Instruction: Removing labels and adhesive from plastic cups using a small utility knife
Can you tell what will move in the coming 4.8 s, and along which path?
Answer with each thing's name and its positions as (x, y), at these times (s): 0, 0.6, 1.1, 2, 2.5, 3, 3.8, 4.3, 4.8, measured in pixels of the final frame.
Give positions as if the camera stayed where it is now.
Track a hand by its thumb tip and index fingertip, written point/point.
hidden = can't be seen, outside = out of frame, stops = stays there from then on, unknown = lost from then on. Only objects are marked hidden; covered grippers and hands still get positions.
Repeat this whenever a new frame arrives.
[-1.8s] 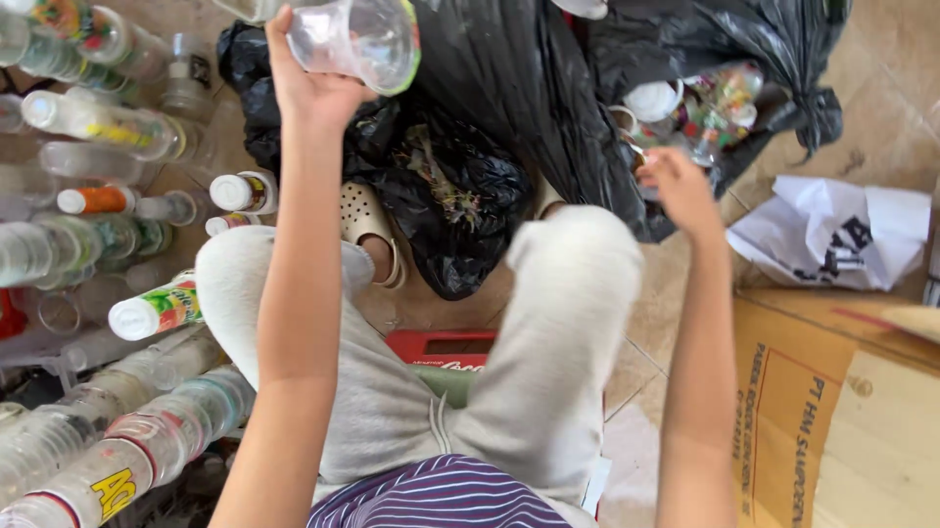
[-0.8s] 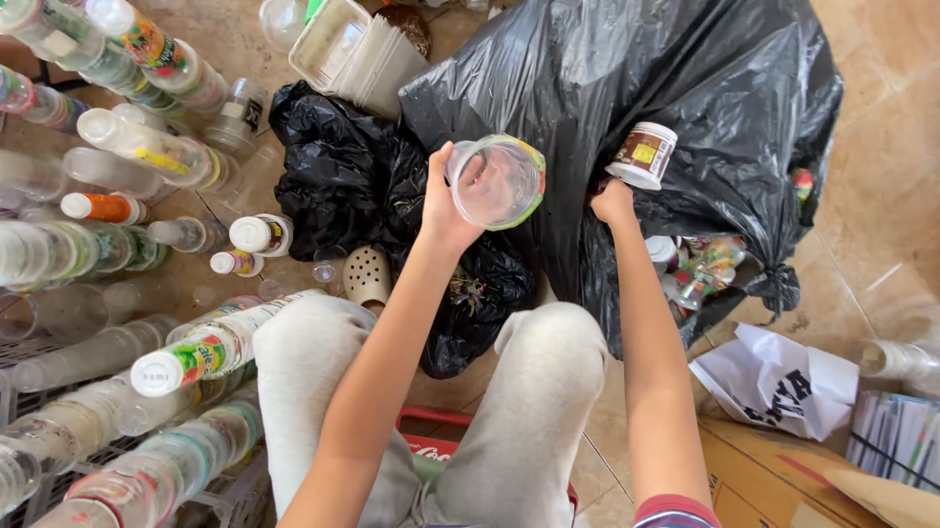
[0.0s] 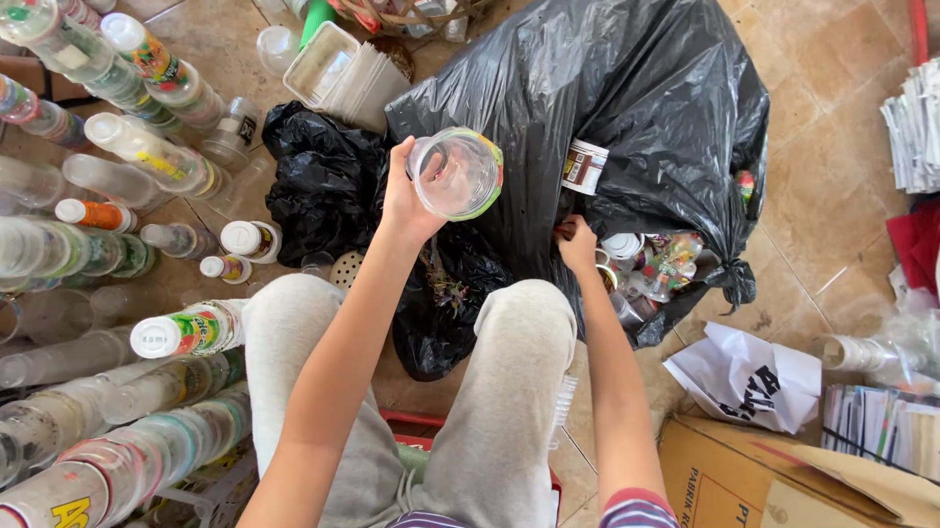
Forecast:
clear plastic cup with green-edged rim: (454, 175) (487, 176) (495, 201) (502, 217) (507, 264) (505, 223) (450, 163) (425, 144) (448, 154)
red utility knife: (564, 230) (600, 194) (581, 219) (569, 220) (570, 230) (556, 225) (540, 228) (486, 223) (474, 223)
left hand: (409, 138)/(432, 155) (432, 138)/(462, 155) (444, 200)/(439, 135) (519, 254)/(499, 173) (508, 320)/(529, 217) (510, 252)/(514, 177) (467, 192)/(426, 124) (466, 180)/(393, 103) (478, 197)/(424, 120)
right hand: (554, 232)/(564, 221) (602, 170)/(599, 151) (538, 209)/(562, 187) (538, 204)/(553, 197) (530, 218)/(553, 212) (520, 213)/(543, 215) (506, 238)/(526, 225) (468, 237)/(476, 224) (456, 240)/(469, 225)

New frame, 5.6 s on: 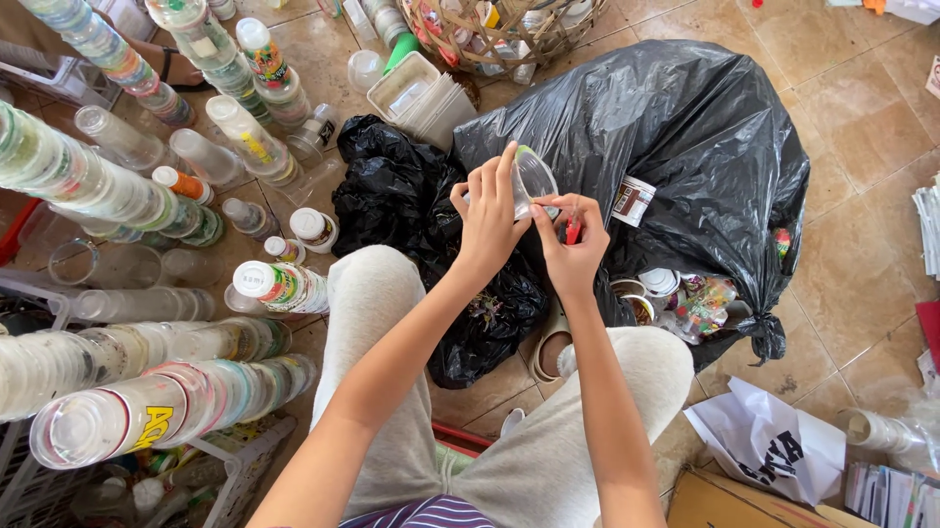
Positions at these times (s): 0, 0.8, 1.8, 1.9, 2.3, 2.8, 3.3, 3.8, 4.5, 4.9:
clear plastic cup with green-edged rim: (526, 183) (526, 188) (533, 193) (534, 189) (535, 195) (536, 199) (537, 190) (533, 192) (534, 209) (531, 204)
red utility knife: (573, 227) (585, 244) (603, 244) (599, 249) (600, 249) (592, 242) (593, 234) (589, 232) (647, 212) (584, 247)
left hand: (526, 221)/(512, 144) (557, 228)/(514, 140) (568, 241)/(517, 150) (570, 236)/(518, 149) (575, 235)/(519, 156) (576, 232)/(528, 165) (565, 224)/(524, 162) (559, 220)/(527, 161) (556, 243)/(535, 175) (560, 244)/(527, 155)
right hand: (533, 207)/(555, 206) (593, 221)/(578, 229) (608, 230)/(607, 210) (598, 236)/(606, 225) (594, 245)/(591, 219) (586, 245)/(584, 237) (579, 234)/(581, 230) (573, 231)/(580, 229) (642, 208)/(634, 207) (585, 252)/(584, 202)

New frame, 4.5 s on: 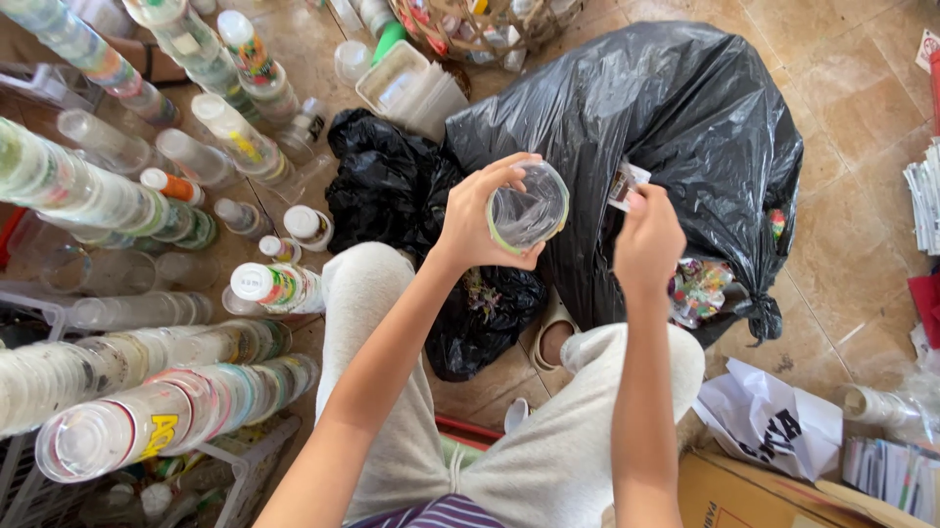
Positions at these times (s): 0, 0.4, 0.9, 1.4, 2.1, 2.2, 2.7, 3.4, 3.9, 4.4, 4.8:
clear plastic cup with green-edged rim: (526, 204) (524, 198) (518, 226) (508, 242) (520, 242) (516, 241) (516, 254) (531, 223) (527, 210) (542, 215) (535, 203)
red utility knife: (639, 202) (578, 240) (577, 252) (571, 260) (581, 249) (580, 250) (584, 261) (591, 243) (580, 244) (583, 233) (571, 232)
left hand: (550, 237)/(526, 169) (554, 238)/(517, 150) (542, 221)/(546, 158) (539, 216)/(549, 179) (541, 213)/(559, 177) (544, 212)/(552, 184) (547, 209)/(545, 227) (556, 231)/(534, 155) (553, 241)/(518, 168) (553, 207)/(549, 202) (528, 181)/(530, 193)
right hand: (634, 198)/(626, 198) (579, 244)/(576, 195) (576, 259)/(560, 218) (569, 261)/(555, 228) (582, 249)/(562, 221) (584, 248)/(562, 222) (593, 247)/(564, 231) (590, 244)/(574, 217) (580, 244)/(566, 216) (578, 236)/(568, 208) (562, 229)/(556, 203)

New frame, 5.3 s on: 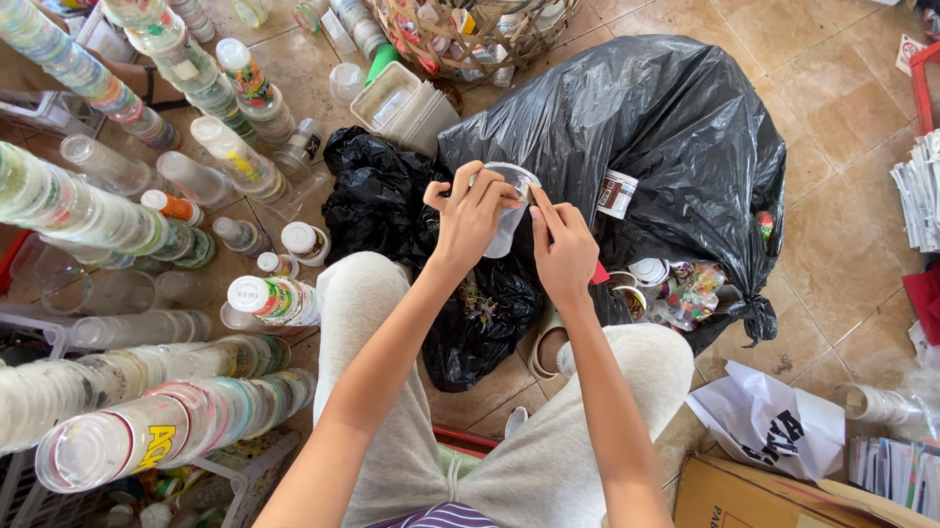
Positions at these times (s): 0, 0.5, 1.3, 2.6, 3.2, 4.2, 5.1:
clear plastic cup with green-edged rim: (502, 207) (464, 200) (467, 221) (506, 179) (507, 174) (503, 215) (489, 259)
red utility knife: (551, 224) (557, 258) (535, 247) (542, 224) (582, 231) (574, 240) (553, 237)
left hand: (508, 185)/(512, 193) (468, 167)/(467, 172) (480, 181)/(476, 181) (514, 187)/(511, 198) (502, 194)/(504, 193) (511, 195)/(513, 201) (515, 228)/(505, 229)
right hand: (534, 210)/(533, 187) (542, 217)/(529, 217) (520, 212)/(512, 209) (542, 233)/(533, 201) (565, 223)/(563, 199) (536, 221)/(541, 220) (523, 242)/(533, 244)

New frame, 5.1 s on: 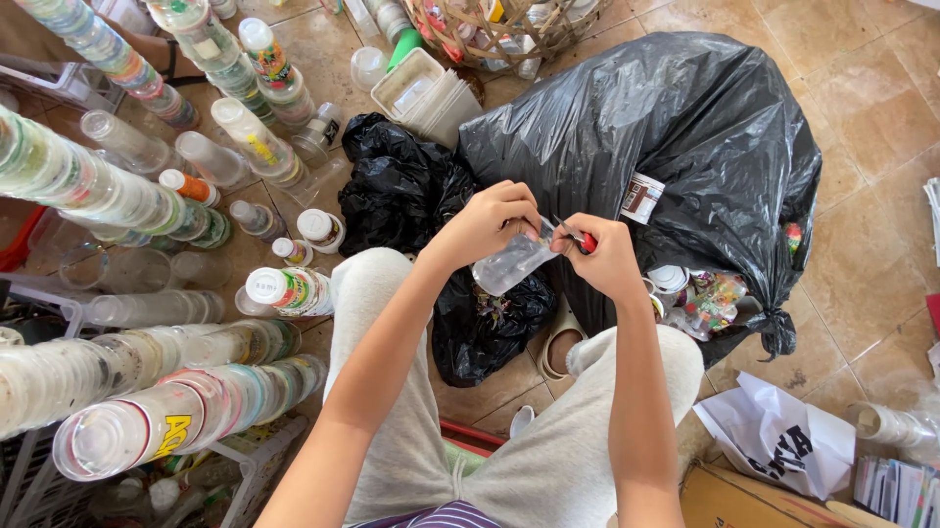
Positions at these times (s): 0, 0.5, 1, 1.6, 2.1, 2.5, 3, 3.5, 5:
clear plastic cup with green-edged rim: (513, 258) (499, 261) (515, 221) (543, 201) (512, 188) (509, 198) (517, 195) (524, 201) (537, 222)
red utility knife: (580, 239) (571, 246) (594, 244) (607, 231) (597, 227) (581, 235) (584, 223) (585, 225) (603, 238)
left hand: (542, 228)/(532, 229) (537, 226)/(531, 237) (541, 236)/(532, 155) (563, 233)/(547, 158) (549, 234)/(492, 139) (549, 232)/(492, 157) (547, 226)/(507, 161) (547, 222)/(516, 168) (548, 257)/(539, 181)
right hand: (548, 243)/(559, 246) (539, 250)/(546, 260) (549, 224)/(554, 243) (581, 195)/(578, 220) (585, 218)/(582, 187) (575, 213)/(571, 236) (590, 207)/(578, 229) (599, 204)/(581, 226) (614, 207)/(592, 240)

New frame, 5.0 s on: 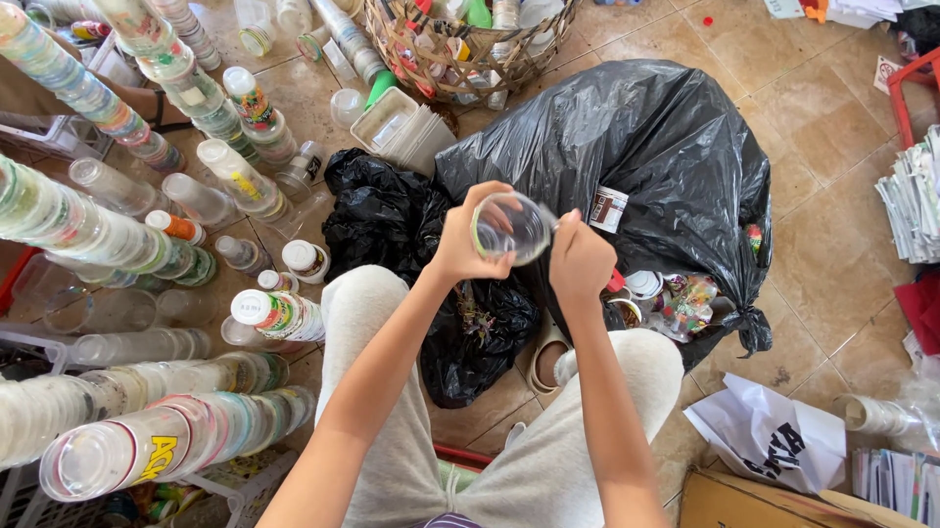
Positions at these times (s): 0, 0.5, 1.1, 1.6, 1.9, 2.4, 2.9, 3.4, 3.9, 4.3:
clear plastic cup with green-edged rim: (510, 229) (505, 215) (504, 228) (505, 227) (508, 224) (515, 225) (511, 273) (534, 259) (511, 213) (501, 214)
red utility knife: (574, 242) (566, 242) (557, 242) (551, 246) (551, 247) (577, 245) (555, 256) (563, 239) (552, 236) (563, 246)
left hand: (523, 261)/(509, 191) (528, 261)/(502, 174) (525, 276)/(511, 187) (525, 249)/(510, 190) (527, 239)/(505, 186) (522, 276)/(509, 176) (516, 234)/(501, 240) (528, 238)/(513, 249) (487, 202)/(479, 215) (475, 197)/(470, 213)
right hand: (581, 212)/(564, 245) (541, 223)/(541, 240) (535, 235)/(531, 248) (537, 242)/(543, 252) (538, 241)/(542, 250) (558, 231)/(556, 243) (531, 246)/(545, 253) (545, 228)/(556, 231) (531, 238)/(531, 238) (543, 215)/(536, 229)

